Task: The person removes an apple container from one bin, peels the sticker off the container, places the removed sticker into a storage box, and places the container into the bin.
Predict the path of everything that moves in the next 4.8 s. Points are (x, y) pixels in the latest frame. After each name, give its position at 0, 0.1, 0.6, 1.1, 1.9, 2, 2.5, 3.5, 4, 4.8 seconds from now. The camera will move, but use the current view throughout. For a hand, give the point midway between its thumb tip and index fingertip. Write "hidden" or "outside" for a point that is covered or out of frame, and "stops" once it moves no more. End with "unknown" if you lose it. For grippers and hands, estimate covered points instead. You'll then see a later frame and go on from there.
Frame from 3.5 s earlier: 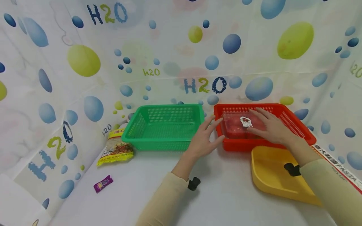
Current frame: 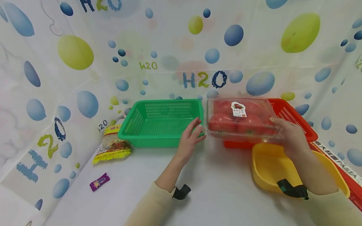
clear plastic container of red fruit: (242, 119) (237, 121) (213, 138) (213, 160) (208, 167) stops
white sticker with red print: (239, 110) (234, 113) (212, 131) (213, 151) (207, 159) (206, 160) (205, 159) (205, 160) (205, 160) (214, 155)
left hand: (196, 122) (190, 124) (176, 133) (176, 149) (176, 158) (175, 158) (173, 156) (178, 145) stops
right hand: (267, 117) (261, 121) (241, 136) (237, 148) (228, 155) (227, 155) (227, 156) (195, 152) (198, 153) (209, 144)

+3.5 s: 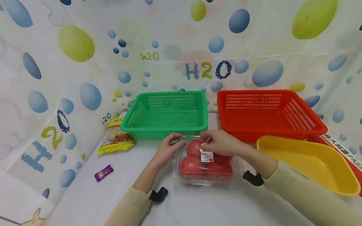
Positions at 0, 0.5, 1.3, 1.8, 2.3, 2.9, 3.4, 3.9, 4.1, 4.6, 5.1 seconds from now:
white sticker with red print: (206, 154) (207, 154) (215, 149) (253, 142) (274, 156) (272, 161) stops
right hand: (197, 146) (200, 146) (211, 137) (249, 137) (270, 150) (267, 156) (265, 144) (230, 136) (226, 136) (225, 139) (226, 139)

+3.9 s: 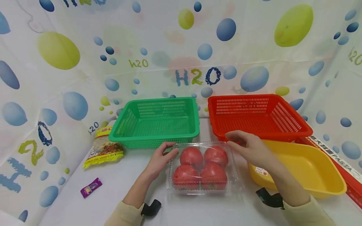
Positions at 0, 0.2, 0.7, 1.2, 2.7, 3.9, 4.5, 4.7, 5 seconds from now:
clear plastic container of red fruit: (202, 168) (202, 168) (202, 168) (202, 168) (203, 168) (203, 148) (199, 123) (192, 117) (183, 114)
left hand: (173, 147) (173, 147) (173, 147) (173, 146) (169, 155) (161, 136) (147, 140) (145, 140) (144, 140)
right hand: (222, 141) (218, 141) (218, 144) (218, 145) (223, 159) (229, 137) (224, 112) (213, 106) (203, 103)

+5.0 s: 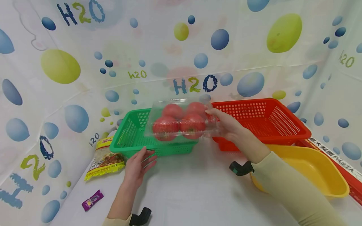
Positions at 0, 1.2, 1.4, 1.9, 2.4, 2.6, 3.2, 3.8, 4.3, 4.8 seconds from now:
clear plastic container of red fruit: (182, 121) (159, 118) (158, 119) (156, 121) (156, 124) (155, 127) (154, 132) (151, 134) stops
left hand: (144, 149) (135, 147) stops
right hand: (201, 110) (175, 110) (173, 111) (171, 110) (169, 114) (168, 119) (168, 126) (166, 127) (170, 120) unknown

